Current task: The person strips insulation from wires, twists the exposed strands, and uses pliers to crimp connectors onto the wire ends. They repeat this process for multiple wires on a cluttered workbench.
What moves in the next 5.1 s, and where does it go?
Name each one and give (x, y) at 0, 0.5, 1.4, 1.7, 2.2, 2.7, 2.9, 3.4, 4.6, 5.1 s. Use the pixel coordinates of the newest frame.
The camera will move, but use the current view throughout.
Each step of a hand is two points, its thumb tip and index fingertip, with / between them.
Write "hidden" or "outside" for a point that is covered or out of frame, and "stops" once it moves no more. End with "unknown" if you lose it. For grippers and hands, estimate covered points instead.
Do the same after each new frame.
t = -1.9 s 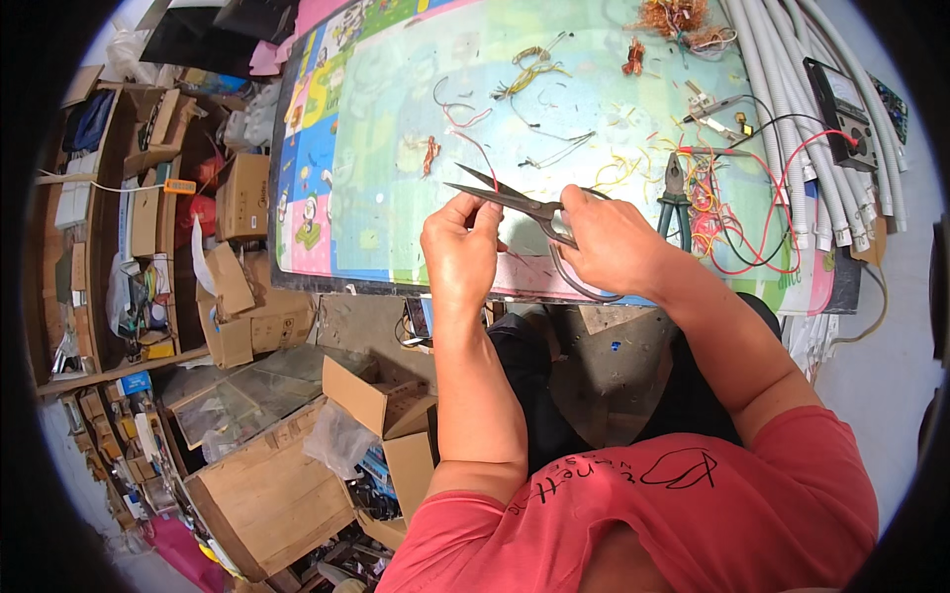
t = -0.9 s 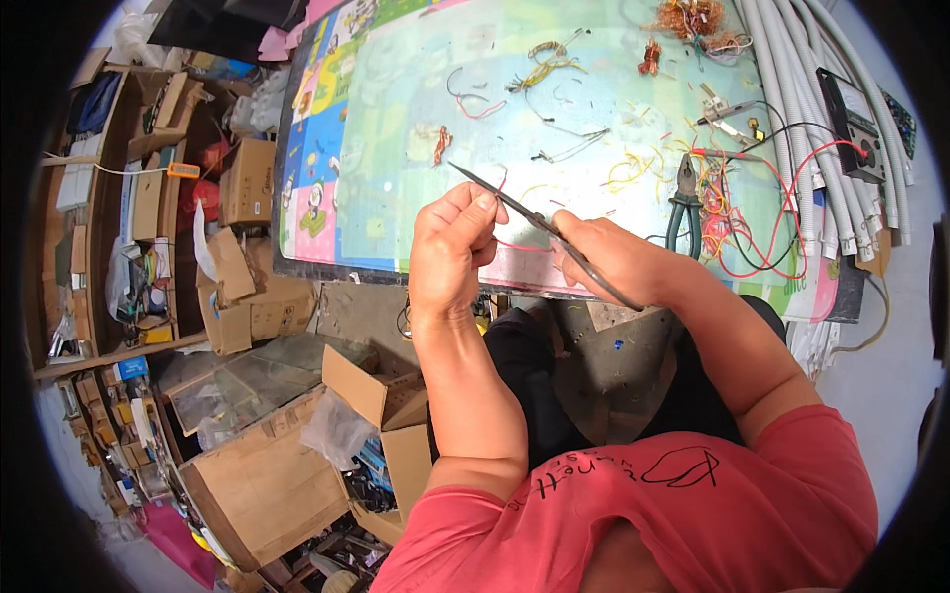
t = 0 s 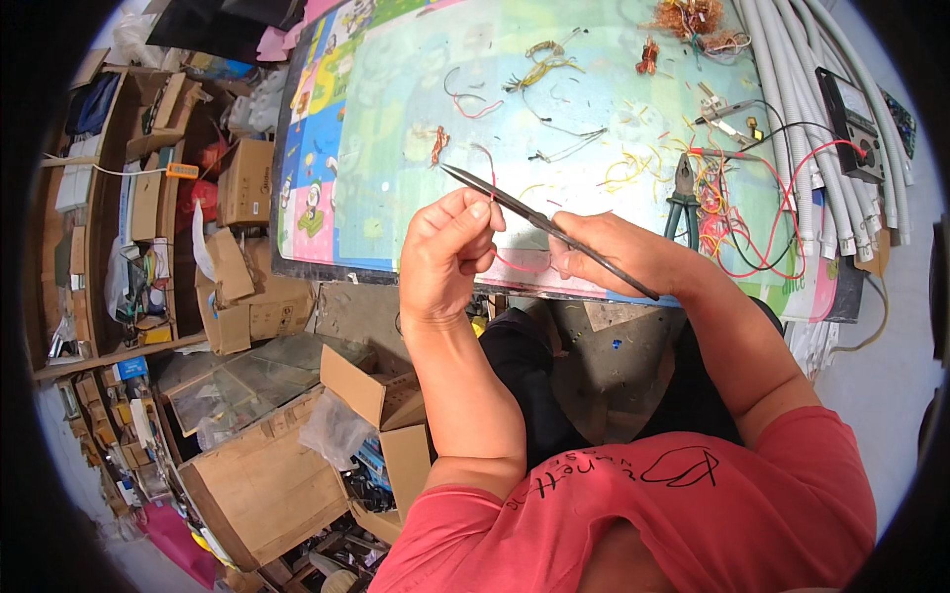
large dark metal scissors: (543, 222) (551, 210) (555, 191) (562, 181) (580, 163) (643, 140) (641, 135) (664, 141) stops
thin red wire: (493, 200) (500, 171) (497, 186) (505, 176) (524, 179) (537, 204) (525, 198) (521, 185) (568, 190) (567, 185)
left hand: (482, 203)/(491, 218) (512, 192)/(509, 214) (524, 171)/(487, 239) (527, 174)/(492, 238) (540, 185)/(519, 250) (492, 186)/(503, 193) (495, 180)/(507, 180) (506, 174)/(511, 165) (559, 195)/(563, 205) (565, 201)/(576, 218)
right hand: (556, 261)/(573, 252) (561, 240)/(582, 227) (559, 231)/(585, 221) (564, 226)/(586, 213) (581, 189)/(596, 190) (650, 165)/(673, 150) (653, 161)/(675, 142) (618, 155)/(617, 142) (587, 192)/(586, 187) (584, 185)/(584, 178)

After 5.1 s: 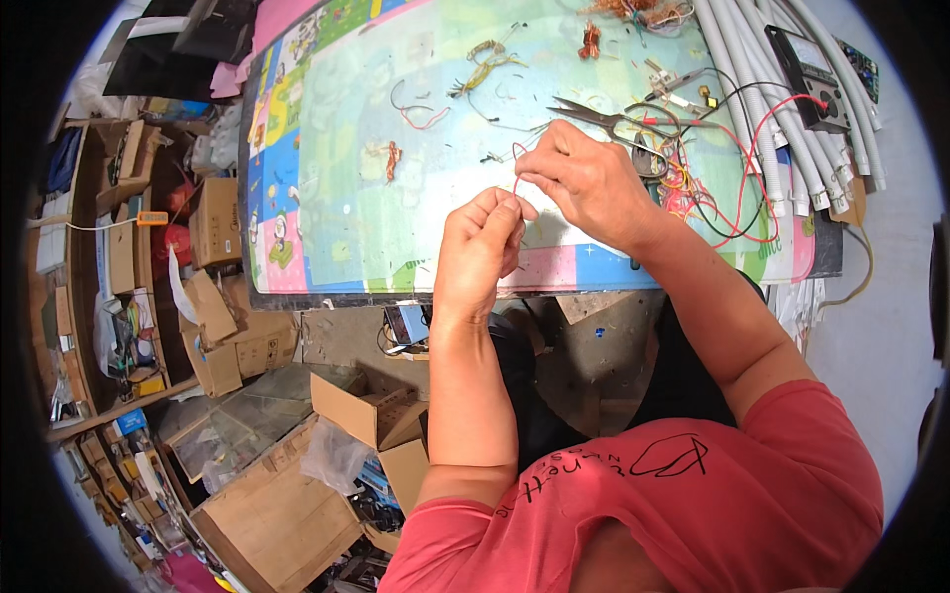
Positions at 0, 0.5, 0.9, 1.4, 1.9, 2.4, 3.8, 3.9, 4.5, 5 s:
thin red wire: (515, 184) (506, 176) (507, 199) (521, 205) (521, 209) (523, 209) (516, 189) (519, 191) (586, 192) (656, 291)
left hand: (516, 200)/(529, 216) (506, 202)/(521, 216) (521, 214)/(524, 226) (529, 226)/(531, 242) (528, 228)/(529, 249) (523, 226)/(530, 246) (519, 197)/(530, 212) (526, 196)/(537, 213) (587, 217)/(587, 238) (627, 301)/(627, 314)
right hand: (533, 181)/(532, 174) (532, 191)/(522, 178) (541, 203)/(536, 200) (536, 214)/(537, 216) (543, 220)/(544, 219) (537, 220)/(541, 216) (526, 186)/(525, 194) (528, 182)/(527, 189) (581, 108)/(588, 120) (677, 57)/(682, 66)

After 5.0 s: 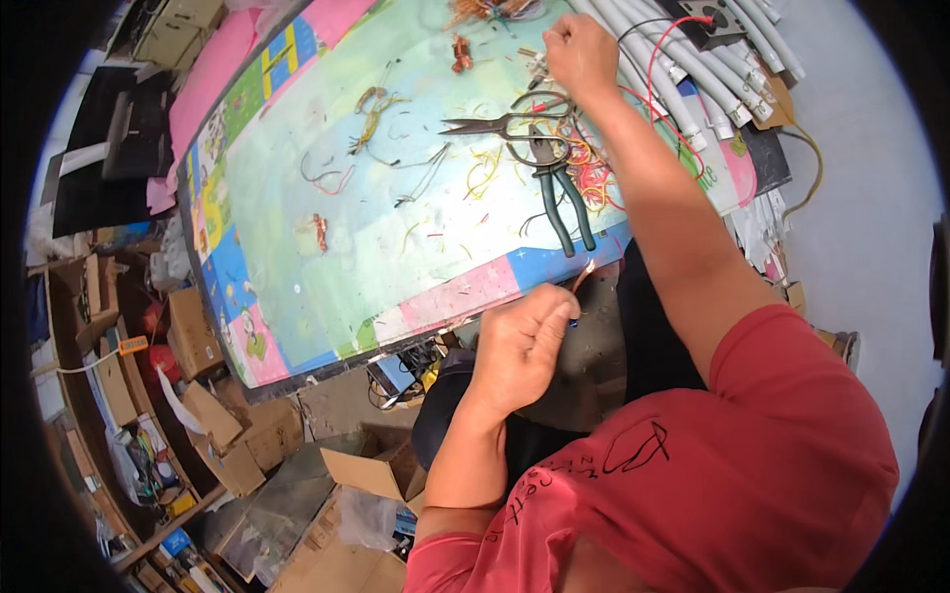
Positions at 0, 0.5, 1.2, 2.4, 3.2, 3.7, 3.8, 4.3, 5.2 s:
thin red wire: (582, 276) (436, 217) (391, 231) (449, 234) (404, 235) (432, 231) (433, 233) (410, 225) (423, 233)
left hand: (555, 296)/(561, 308) (418, 263)/(439, 272) (343, 272)/(363, 276) (424, 248)/(434, 259) (385, 247)/(396, 248) (398, 241)/(411, 245) (405, 240)/(418, 246) (392, 244)/(405, 242) (418, 246)/(435, 244)
right hand: (542, 36)/(551, 43) (459, 127)/(452, 115) (430, 209)/(429, 209) (431, 210)/(436, 203) (426, 268)/(423, 253) (424, 219)/(431, 211) (421, 215)/(429, 210) (437, 267)/(428, 263) (428, 219)/(433, 217)

